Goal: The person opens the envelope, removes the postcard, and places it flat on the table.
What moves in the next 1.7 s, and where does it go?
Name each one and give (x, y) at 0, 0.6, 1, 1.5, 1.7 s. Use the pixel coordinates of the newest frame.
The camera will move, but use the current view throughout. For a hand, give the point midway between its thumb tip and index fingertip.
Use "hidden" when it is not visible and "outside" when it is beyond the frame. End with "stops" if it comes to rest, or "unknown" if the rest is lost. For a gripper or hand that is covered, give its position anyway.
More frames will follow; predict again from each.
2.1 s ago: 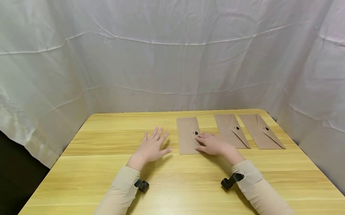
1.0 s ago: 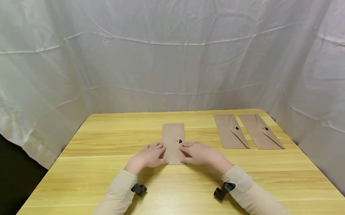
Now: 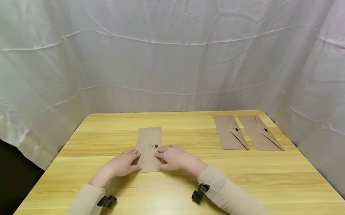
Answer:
brown paper envelope: (149, 149) (132, 151) (122, 151) (111, 152) (108, 152)
left hand: (142, 160) (125, 161) (114, 161) (104, 158) (99, 158)
right hand: (157, 160) (138, 164) (126, 165) (114, 166) (109, 166)

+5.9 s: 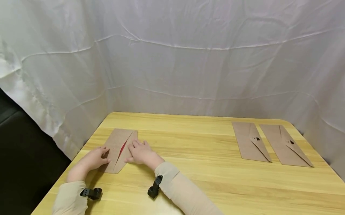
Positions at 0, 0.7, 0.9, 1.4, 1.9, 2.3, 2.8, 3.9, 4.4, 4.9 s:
brown paper envelope: (117, 150) (118, 145) (118, 144) (119, 142) (119, 142) (118, 141) (118, 140) (116, 142) stops
left hand: (111, 154) (121, 155) (122, 154) (122, 153) (123, 153) (121, 153) (120, 153) (116, 147) stops

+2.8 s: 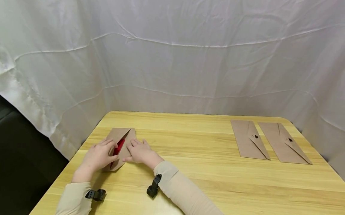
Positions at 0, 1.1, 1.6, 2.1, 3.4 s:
left hand: (119, 153) (114, 147) stops

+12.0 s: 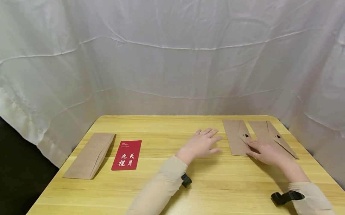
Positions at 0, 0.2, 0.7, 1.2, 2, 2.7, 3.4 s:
brown paper envelope: (239, 137) (238, 137) (233, 139) (227, 141) (215, 145) (196, 149) (181, 150)
left hand: (223, 144) (227, 147) (232, 160) (231, 167) (214, 173) (196, 179) (177, 167)
right hand: (247, 148) (245, 149) (240, 153) (236, 155) (224, 159) (207, 163) (189, 164)

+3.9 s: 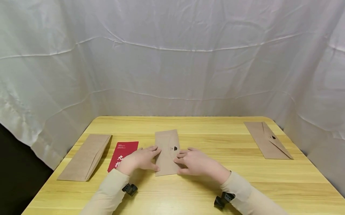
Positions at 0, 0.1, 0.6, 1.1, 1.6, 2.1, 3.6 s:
brown paper envelope: (168, 152) (166, 152) (159, 152) (156, 154) (155, 154) (155, 154) (158, 154)
left hand: (162, 160) (160, 159) (152, 160) (149, 161) stops
right hand: (176, 166) (175, 166) (168, 168) (165, 169) (161, 171) (164, 166) (171, 153)

